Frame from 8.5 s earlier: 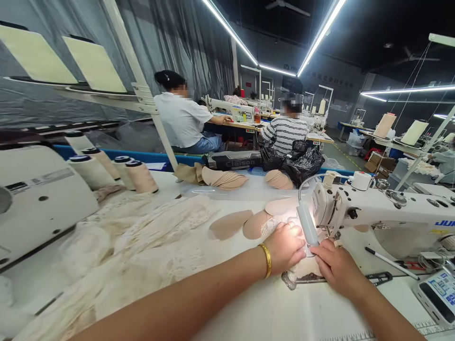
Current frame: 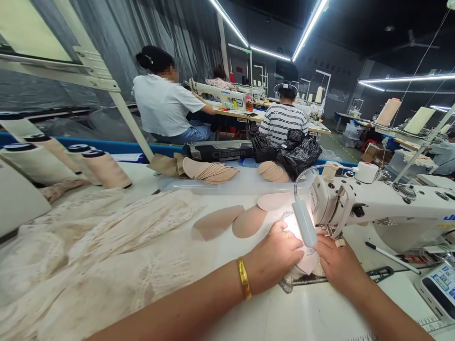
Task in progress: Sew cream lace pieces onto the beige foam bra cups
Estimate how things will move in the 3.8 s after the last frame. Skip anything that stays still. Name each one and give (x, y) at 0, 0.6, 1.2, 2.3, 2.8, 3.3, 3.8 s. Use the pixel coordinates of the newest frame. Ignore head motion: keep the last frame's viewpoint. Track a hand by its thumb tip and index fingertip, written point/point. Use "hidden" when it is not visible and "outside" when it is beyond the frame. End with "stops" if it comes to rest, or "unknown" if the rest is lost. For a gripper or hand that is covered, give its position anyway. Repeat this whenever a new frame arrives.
beige foam bra cup: (309, 259) (308, 255) (309, 254) (295, 229) stops
cream lace piece: hidden hidden hidden hidden hidden (240, 324) (242, 335)
left hand: (286, 255)/(289, 263) (288, 255)/(292, 261) (289, 257)/(291, 264) (295, 247)/(294, 255) outside/(274, 328) outside outside
right hand: (326, 252)/(307, 243) (335, 247)/(323, 245) (333, 245)/(323, 245) (323, 256)/(308, 256) (323, 259)/(312, 255) (296, 296)/(283, 298) (271, 318)/(255, 323)

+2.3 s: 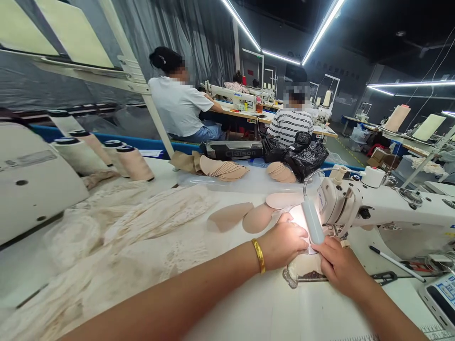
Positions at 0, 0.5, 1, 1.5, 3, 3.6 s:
beige foam bra cup: (257, 218) (257, 218) (257, 218) (257, 218) hidden (269, 200)
cream lace piece: hidden hidden (249, 312) (251, 321) (256, 299) (258, 305)
left hand: (301, 245)/(300, 253) outside/(279, 320) (205, 333)/(217, 331) outside (257, 198)/(261, 204) (279, 181)/(270, 179)
right hand: (328, 257)/(313, 255) (327, 259)/(317, 255) (301, 292)/(288, 292) (278, 309)/(263, 312) (286, 269)/(284, 277) (284, 270)/(282, 277)

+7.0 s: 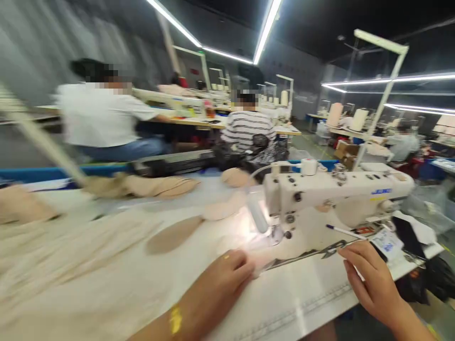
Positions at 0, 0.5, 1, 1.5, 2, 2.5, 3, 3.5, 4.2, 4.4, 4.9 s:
beige foam bra cup: (262, 256) (261, 263) (260, 265) (263, 254) (263, 248) (263, 246) (262, 241) (262, 238) (238, 272) (240, 280) outside
cream lace piece: (238, 242) (227, 249) (220, 252) (224, 238) (227, 233) (226, 232) (234, 227) (234, 225) (220, 262) (219, 283) (186, 336)
left hand: (254, 274)/(248, 285) (250, 278)/(243, 282) (251, 276)/(246, 279) (260, 260)/(259, 259) (263, 256)/(263, 253) unknown
right hand: (347, 267)/(335, 254) (273, 268)/(263, 274) (277, 267)/(261, 271) (279, 258)/(267, 261) (280, 254)/(267, 253) (280, 253)/(268, 253) (283, 254)/(271, 258) (281, 252)/(268, 250) (246, 275)/(253, 247) (248, 294)/(253, 264) outside/(233, 320)

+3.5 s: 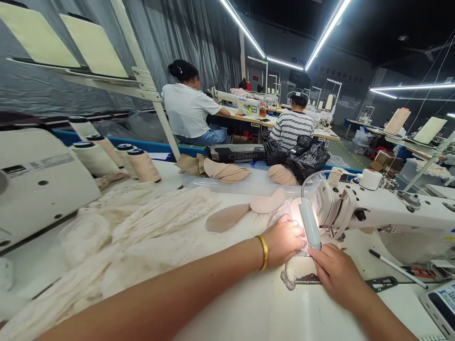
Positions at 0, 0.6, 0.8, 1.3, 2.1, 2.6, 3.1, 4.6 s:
beige foam bra cup: (302, 239) (283, 270) (284, 278) outside outside (283, 340) outside (304, 272)
cream lace piece: (279, 218) (269, 253) (266, 274) (242, 323) (239, 313) (244, 310) (251, 309) (310, 314)
left hand: (298, 246)/(298, 249) (249, 305)/(270, 297) outside outside/(276, 323) (256, 321)/(274, 296) (261, 326)/(281, 310) (273, 329)/(293, 310) (276, 299)/(290, 304)
right hand: (321, 261)/(307, 254) (292, 277)/(296, 247) (293, 299)/(296, 266) outside/(279, 323) outside/(311, 293) outside/(313, 286) (299, 340)/(316, 284) (321, 264)/(308, 271)

